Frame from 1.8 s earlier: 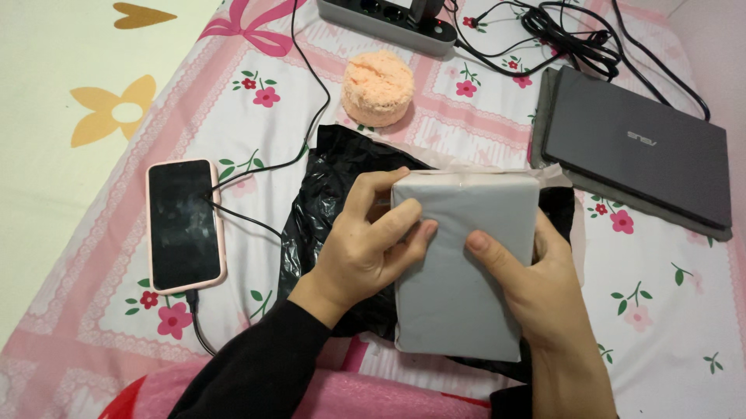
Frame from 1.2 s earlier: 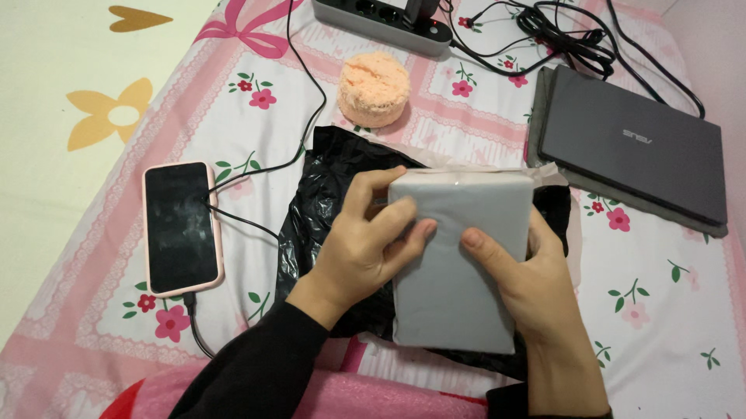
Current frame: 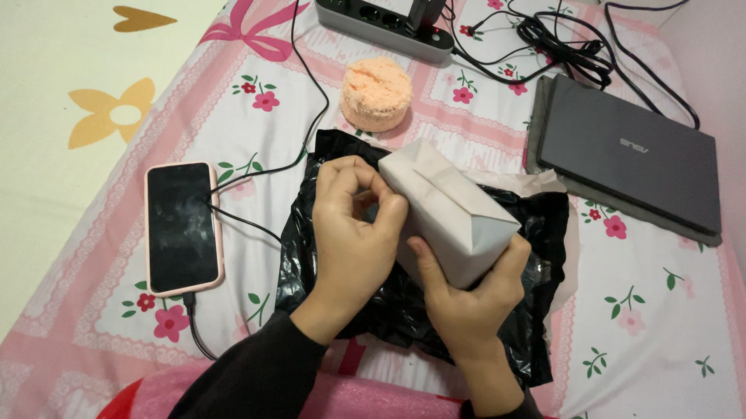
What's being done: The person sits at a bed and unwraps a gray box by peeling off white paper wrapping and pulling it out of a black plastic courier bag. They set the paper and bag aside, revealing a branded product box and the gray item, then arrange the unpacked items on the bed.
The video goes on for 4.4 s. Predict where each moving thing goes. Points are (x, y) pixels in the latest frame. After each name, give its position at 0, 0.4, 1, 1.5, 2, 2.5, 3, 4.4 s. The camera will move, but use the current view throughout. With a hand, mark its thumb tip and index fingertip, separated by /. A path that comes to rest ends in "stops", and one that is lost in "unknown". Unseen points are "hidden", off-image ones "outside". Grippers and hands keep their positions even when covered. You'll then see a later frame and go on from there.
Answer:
gray box wrapped in white paper: (446, 219) (476, 278) (457, 251) (445, 234) (443, 235) (443, 250) (439, 234) (426, 217)
left hand: (392, 195)/(384, 197) (451, 267)/(440, 172) (453, 281)/(440, 166) (448, 272)/(429, 159) (448, 276)/(434, 160) (445, 265)/(429, 171) (456, 258)/(423, 161) (432, 230)/(397, 159)
right hand: (414, 243)/(485, 225) (516, 216)/(492, 198) (488, 237)/(476, 229) (472, 238)/(468, 239) (472, 237)/(483, 226) (466, 253)/(480, 230) (464, 224)/(472, 223) (439, 297)/(457, 291)

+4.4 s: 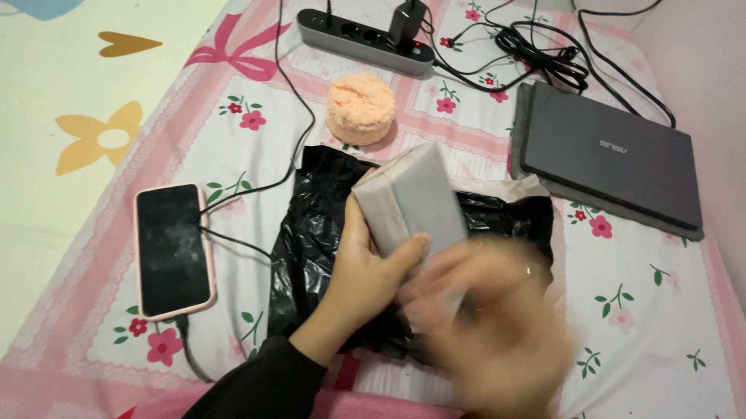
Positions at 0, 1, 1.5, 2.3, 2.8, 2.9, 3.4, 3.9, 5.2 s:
gray box wrapped in white paper: (415, 227) (429, 236) (464, 241) (447, 238) (442, 231) (440, 229) (434, 221) (430, 227) (432, 219)
left hand: (421, 239)/(383, 171) (407, 239)/(384, 161) (446, 280)/(416, 158) (442, 273)/(409, 159) (431, 274)/(403, 156) (431, 269)/(402, 155) (434, 262)/(396, 154) (431, 261)/(393, 155) (428, 260)/(403, 150)
right hand: (430, 306)/(446, 299) (513, 234)/(521, 213) (448, 261)/(478, 226) (437, 264)/(454, 247) (431, 267)/(445, 249) (425, 254)/(439, 238) (453, 256)/(472, 224) (458, 248)/(463, 229) (450, 227)/(459, 219)

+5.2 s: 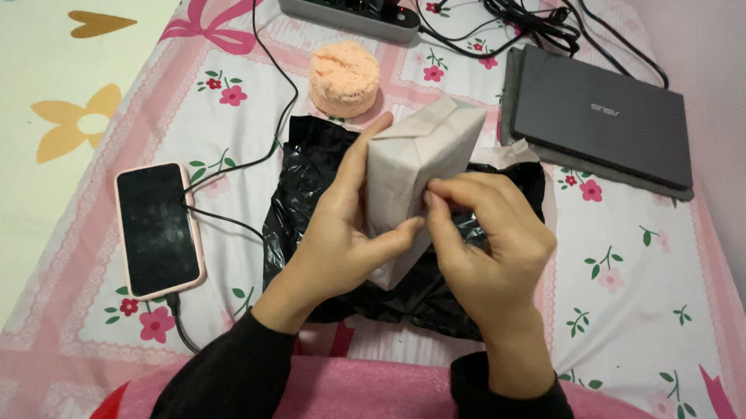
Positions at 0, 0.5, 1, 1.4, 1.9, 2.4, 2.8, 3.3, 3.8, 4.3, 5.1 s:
gray box wrapped in white paper: (417, 186) (421, 194) (413, 192) (419, 189) (403, 177) (424, 144) (391, 214) (391, 225) (392, 230) (395, 231) (410, 189)
left hand: (416, 228)/(386, 116) (419, 231)/(391, 126) (410, 224)/(381, 125) (418, 228)/(388, 119) (364, 167)/(342, 126) (323, 160)/(284, 98) (402, 192)/(364, 143) (404, 191)/(368, 148) (406, 193)/(369, 151) (410, 209)/(381, 160) (416, 219)/(366, 169)
right hand: (436, 194)/(444, 183) (431, 207)/(439, 201) (415, 210)/(420, 199) (427, 207)/(435, 192) (554, 178)/(543, 184) (475, 191)/(506, 130) (449, 205)/(482, 156) (455, 205)/(461, 173) (453, 210)/(459, 186) (469, 215)/(465, 198) (458, 198)/(476, 163)

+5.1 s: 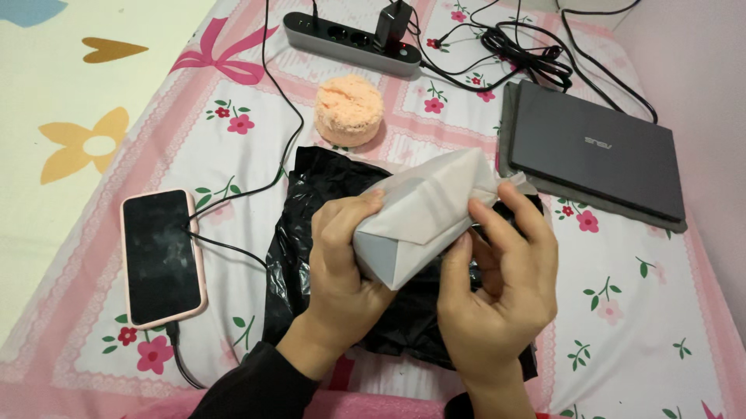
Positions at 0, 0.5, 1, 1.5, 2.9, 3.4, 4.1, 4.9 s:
gray box wrapped in white paper: (414, 221) (405, 220) (399, 213) (406, 211) (380, 210) (375, 212) (413, 214) (408, 236)
left hand: (419, 250)/(372, 203) (410, 248)/(376, 209) (411, 247)/(386, 195) (414, 237)/(365, 188) (390, 239)/(411, 220) (383, 243)/(399, 203) (410, 248)/(383, 179) (428, 277)/(408, 161)
right hand: (460, 231)/(478, 199) (467, 227)/(472, 211) (409, 265)/(417, 260) (501, 217)/(511, 205) (441, 231)/(442, 233) (451, 227)/(443, 223) (521, 232)/(509, 209) (447, 246)/(442, 225)

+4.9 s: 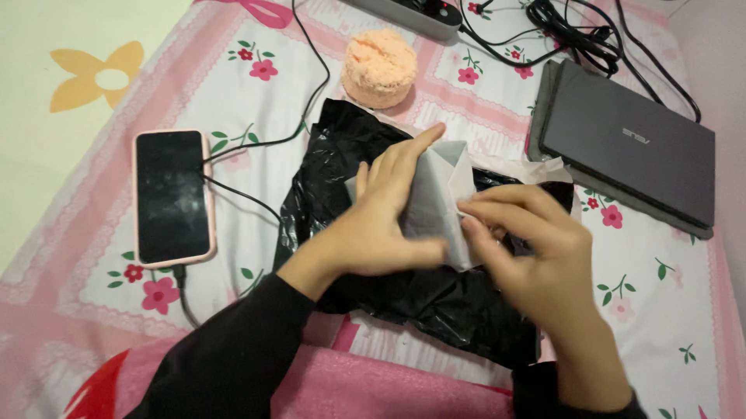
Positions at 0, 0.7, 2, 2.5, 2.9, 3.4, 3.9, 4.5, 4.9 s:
gray box wrapped in white paper: (429, 207) (429, 206) (429, 199) (429, 201) (422, 198) stops
left hand: (444, 252)/(440, 128) (438, 268)/(442, 138) (419, 194)/(411, 196) (427, 205)/(424, 188) (416, 188)/(402, 190) (420, 196)/(411, 195) (417, 174)/(416, 181) (406, 177)/(399, 173) (418, 172)/(401, 178)
right hand: (468, 222)/(467, 200) (473, 199)/(475, 187) (444, 213)/(450, 205) (439, 216)/(443, 209) (431, 218)/(436, 209) (428, 217)/(432, 210) (430, 212)/(435, 207) (419, 216)/(426, 206) (432, 214)/(438, 211)

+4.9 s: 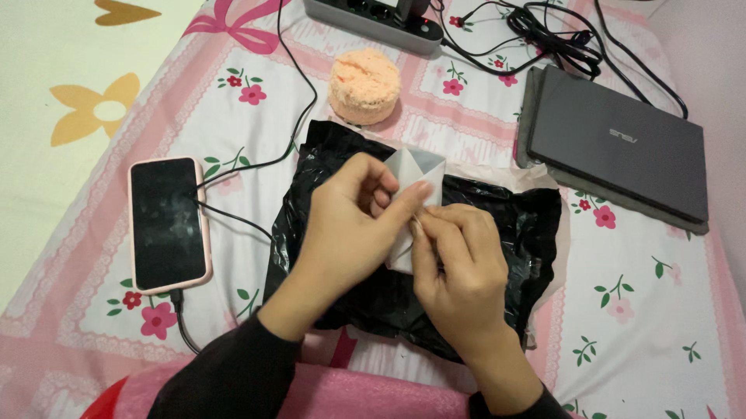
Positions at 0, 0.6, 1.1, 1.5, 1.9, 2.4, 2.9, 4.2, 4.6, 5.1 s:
gray box wrapped in white paper: (409, 212) (402, 199) (407, 160) (409, 178) (423, 200) (432, 206) (434, 216) (435, 262) (433, 256) (436, 248)
left hand: (406, 185)/(390, 192) (437, 208)/(437, 202) (416, 229)/(347, 121) (396, 242)/(353, 128) (397, 247)/(389, 153) (407, 240)/(397, 154) (435, 288)/(436, 185) (431, 262)/(412, 230) (427, 256)/(422, 242) (399, 288)/(401, 261)
right hand: (421, 226)/(426, 222) (437, 211)/(440, 189) (629, 183)/(622, 175) (496, 201)/(477, 191) (526, 193)/(512, 221) (501, 187)/(480, 184) (492, 192)/(459, 197) (441, 224)/(450, 244) (454, 211)/(459, 226) (468, 203)/(469, 219)

